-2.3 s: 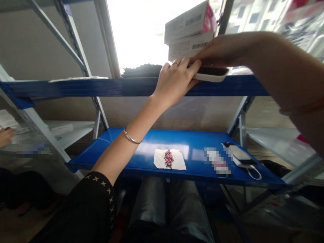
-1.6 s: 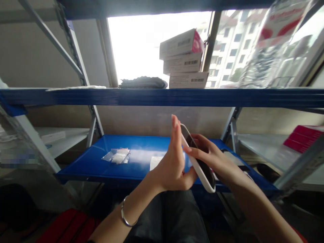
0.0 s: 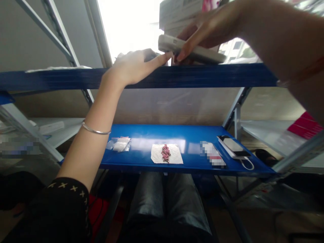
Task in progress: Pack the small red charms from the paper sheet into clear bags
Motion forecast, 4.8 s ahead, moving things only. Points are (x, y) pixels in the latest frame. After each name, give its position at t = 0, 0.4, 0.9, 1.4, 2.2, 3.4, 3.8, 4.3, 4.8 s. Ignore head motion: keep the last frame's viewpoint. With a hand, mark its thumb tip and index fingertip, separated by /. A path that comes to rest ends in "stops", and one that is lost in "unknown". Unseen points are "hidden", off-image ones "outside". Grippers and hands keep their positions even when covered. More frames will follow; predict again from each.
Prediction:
white-cased smartphone: (191, 50) (195, 56) (194, 62) stops
clear zip bag: (112, 144) (112, 144) (112, 144) (115, 144) (127, 145) (169, 165) (170, 166) (167, 158) (170, 156)
stack of clear bags: (122, 144) (122, 144) (122, 144) (124, 145) (142, 149) stops
right hand: (196, 79)/(198, 95) (183, 61)/(177, 58) (204, 24)/(198, 62) (253, 68)/(238, 77) (183, 157)/(181, 161) (172, 160)/(170, 163) (171, 161)/(172, 164) (170, 161)/(170, 165) (174, 157)/(175, 152)

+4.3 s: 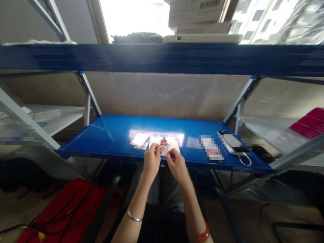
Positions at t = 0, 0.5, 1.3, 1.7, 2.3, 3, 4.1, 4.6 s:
clear zip bag: (165, 151) (168, 148) (169, 155) (165, 160) (160, 151) (154, 149) (152, 152) (155, 153)
left hand: (160, 148)/(163, 148) (169, 150)/(170, 151) (170, 157)/(174, 154) (170, 167)/(171, 152) (168, 157)/(165, 145) (160, 147)/(159, 141) (160, 145)/(160, 140) (157, 143)/(160, 140)
right hand: (167, 153)/(167, 158) (172, 150)/(174, 145) (171, 158)/(168, 150) (170, 160)/(165, 157) (166, 148)/(161, 148) unknown

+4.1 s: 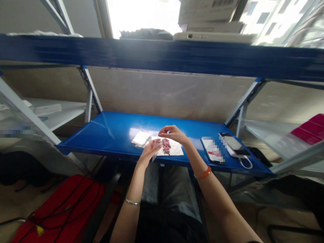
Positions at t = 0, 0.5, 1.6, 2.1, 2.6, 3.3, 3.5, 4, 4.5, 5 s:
clear zip bag: (154, 151) (157, 153) (158, 163) (157, 161) (157, 161) (158, 150) (157, 149) (154, 149) (157, 151) (160, 153)
left hand: (161, 145)/(162, 139) (159, 142)/(162, 140) (159, 142)/(161, 149) (152, 138)/(159, 145) (148, 137)/(156, 142) (167, 151)/(163, 140) (162, 146)/(160, 140) (150, 136)/(161, 141) (152, 138)/(163, 141) (158, 140)/(167, 143)
right hand: (160, 135)/(159, 136) (173, 145)/(170, 142) (170, 135)/(171, 136) (159, 150)/(159, 152) (158, 156)/(154, 156) (162, 145)/(160, 143) (169, 138)/(165, 138) (173, 141)/(172, 140) (172, 140)/(172, 140) (166, 138)/(166, 138)

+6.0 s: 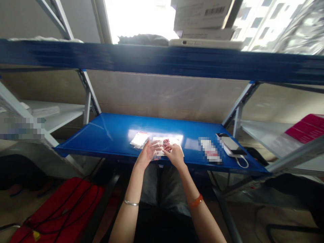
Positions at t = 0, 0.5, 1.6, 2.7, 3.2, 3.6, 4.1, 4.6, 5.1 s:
clear zip bag: (156, 151) (156, 152) (157, 152) (156, 152) (157, 151) (158, 151) (161, 158) (163, 159) (161, 161)
left hand: (150, 139)/(159, 142) (148, 139)/(158, 141) (152, 141)/(161, 143) (149, 139)/(158, 141) (150, 139)/(159, 141) (151, 140)/(160, 141) (161, 145)/(168, 149) (163, 146)/(169, 154) (163, 146)/(168, 152)
right hand: (164, 150)/(165, 150) (164, 149)/(163, 150) (168, 143)/(167, 144) (166, 152)/(167, 152) (166, 152)/(167, 153) (173, 148)/(173, 149) (173, 147)/(172, 148) (169, 150)/(168, 151) (168, 152)/(167, 153)

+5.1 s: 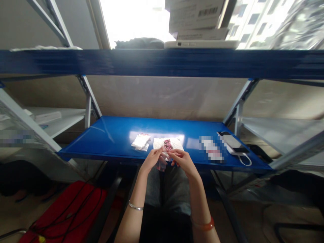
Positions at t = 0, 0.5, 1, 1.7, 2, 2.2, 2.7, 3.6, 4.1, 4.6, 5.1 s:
clear zip bag: (163, 162) (161, 162) (158, 157) (163, 154) (161, 155) (159, 153) (156, 154) (160, 156) (159, 157) (163, 158) (165, 158)
left hand: (164, 147)/(169, 152) (162, 145)/(168, 151) (155, 142)/(160, 146) (155, 141)/(164, 148) (152, 141)/(168, 145) (151, 141)/(166, 144) (149, 142)/(163, 142) (152, 142)/(167, 144) (153, 142)/(167, 143) (159, 147)/(171, 150) (160, 142)/(172, 149)
right hand: (169, 153)/(168, 154) (170, 146)/(171, 147) (175, 145)/(176, 143) (167, 142)/(166, 143) (166, 142)/(165, 143) (169, 142)/(167, 142) (168, 151)/(169, 151) (174, 139)/(172, 138) (178, 149)/(178, 149) (170, 148)/(168, 146) (172, 148)/(171, 148)

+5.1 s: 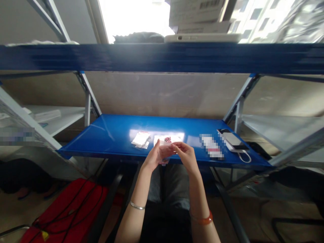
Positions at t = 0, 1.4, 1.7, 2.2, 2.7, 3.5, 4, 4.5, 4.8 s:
clear zip bag: (165, 155) (168, 150) (168, 150) (169, 150) (171, 153) (174, 159) (175, 156) (192, 148) (192, 144)
left hand: (160, 139)/(172, 147) (165, 142)/(164, 143) (165, 143)/(165, 144) (167, 145)/(167, 145) (169, 145)/(171, 143) (173, 147)/(174, 147) (172, 144)/(174, 144) (164, 144)/(167, 144) (160, 149)/(161, 145)
right hand: (173, 145)/(171, 145) (176, 144)/(174, 146) (174, 145)/(173, 146) (173, 146)/(172, 146) (172, 147)/(171, 146) (179, 145)/(188, 155) (179, 148)/(177, 151) (195, 142)/(196, 141) (189, 150)/(188, 147)

